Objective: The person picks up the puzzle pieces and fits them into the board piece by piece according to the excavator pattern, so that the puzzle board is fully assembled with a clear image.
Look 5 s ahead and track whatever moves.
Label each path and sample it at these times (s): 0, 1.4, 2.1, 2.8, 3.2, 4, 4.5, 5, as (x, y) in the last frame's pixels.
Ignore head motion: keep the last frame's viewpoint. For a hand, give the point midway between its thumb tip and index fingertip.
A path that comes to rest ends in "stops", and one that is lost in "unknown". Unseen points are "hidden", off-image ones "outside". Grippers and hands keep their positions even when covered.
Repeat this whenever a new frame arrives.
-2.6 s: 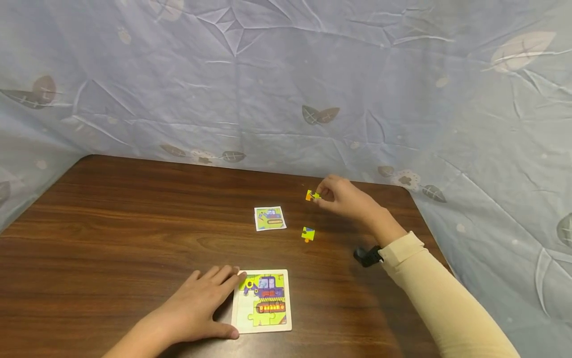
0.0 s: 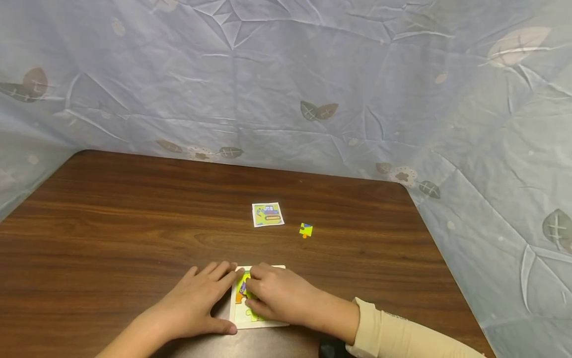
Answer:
green puzzle piece with blue corner: (306, 230) (306, 230) (306, 232) (312, 237) (313, 237) (320, 227) (322, 228) (297, 254)
right hand: (250, 299) (244, 298) (305, 230) (317, 243) (317, 238) (325, 232) (327, 233) (303, 257)

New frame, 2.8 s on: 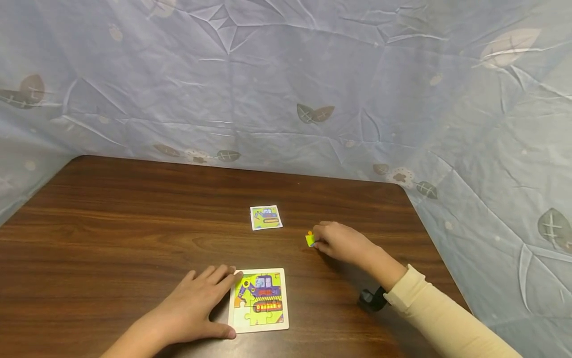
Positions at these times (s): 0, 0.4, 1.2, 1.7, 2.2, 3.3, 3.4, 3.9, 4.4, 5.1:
green puzzle piece with blue corner: (310, 239) (311, 239) (318, 229) (320, 229) (295, 256) (241, 316) (241, 316) (240, 317) (240, 318) (259, 268)
right hand: (315, 245) (315, 239) (323, 234) (325, 234) (302, 259) (252, 315) (251, 315) (244, 316) (244, 319) (275, 235)

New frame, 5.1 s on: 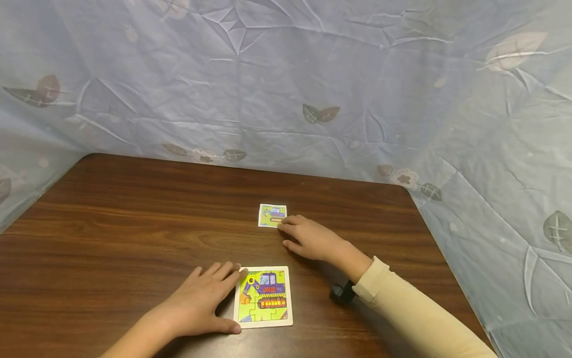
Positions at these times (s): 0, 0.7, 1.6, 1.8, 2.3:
square excavator puzzle board: (264, 296) (264, 297) (278, 255) stops
left hand: (246, 298) (247, 296) (262, 251) (262, 251) (265, 231)
right hand: (280, 233) (276, 293) (293, 253) (291, 253) (290, 231)

